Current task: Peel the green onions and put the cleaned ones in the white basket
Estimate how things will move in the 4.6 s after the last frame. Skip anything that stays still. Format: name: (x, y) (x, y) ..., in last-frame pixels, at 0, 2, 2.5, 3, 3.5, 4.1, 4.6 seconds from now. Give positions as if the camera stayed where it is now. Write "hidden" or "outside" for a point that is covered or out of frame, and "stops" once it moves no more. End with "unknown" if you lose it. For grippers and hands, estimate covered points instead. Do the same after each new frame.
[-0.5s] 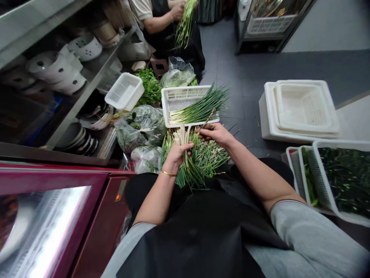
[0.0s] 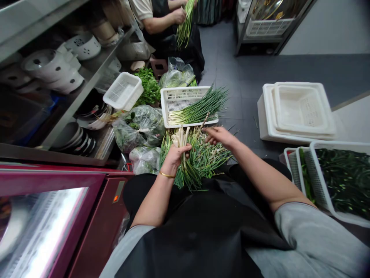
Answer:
bunch of green onions: (184, 156) hidden (156, 140) (169, 146) (171, 154) (173, 154) (169, 152)
single green onion: (202, 130) hidden hidden (210, 132) (182, 148) (265, 122) hidden

